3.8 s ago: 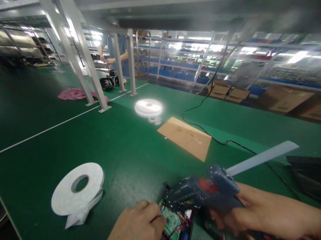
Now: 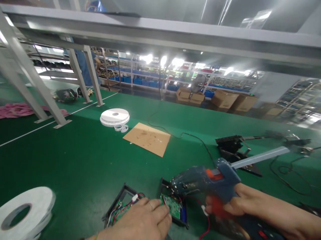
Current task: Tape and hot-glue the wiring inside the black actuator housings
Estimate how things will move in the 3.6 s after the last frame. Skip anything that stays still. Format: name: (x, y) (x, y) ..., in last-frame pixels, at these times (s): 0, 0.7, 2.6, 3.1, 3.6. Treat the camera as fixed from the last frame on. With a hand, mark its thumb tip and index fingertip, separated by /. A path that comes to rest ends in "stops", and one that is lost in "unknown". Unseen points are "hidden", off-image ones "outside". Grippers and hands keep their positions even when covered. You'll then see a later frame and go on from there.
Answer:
blue hot glue gun: (211, 185) (198, 183) (201, 186) (201, 186) hidden
left hand: (166, 230)/(170, 217) (165, 216)/(168, 215) (167, 217)/(167, 216) (167, 220)/(167, 217) (165, 227)/(168, 218)
right hand: (224, 207)/(212, 201) (208, 202)/(204, 198) (213, 206)/(208, 205) (216, 204)/(210, 203) unknown

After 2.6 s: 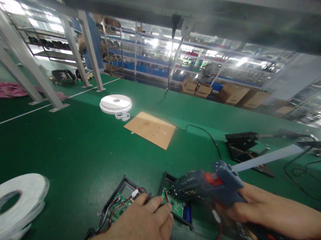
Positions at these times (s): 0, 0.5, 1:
left hand: (171, 220)/(170, 215) (172, 223)/(171, 217) (168, 228)/(170, 217)

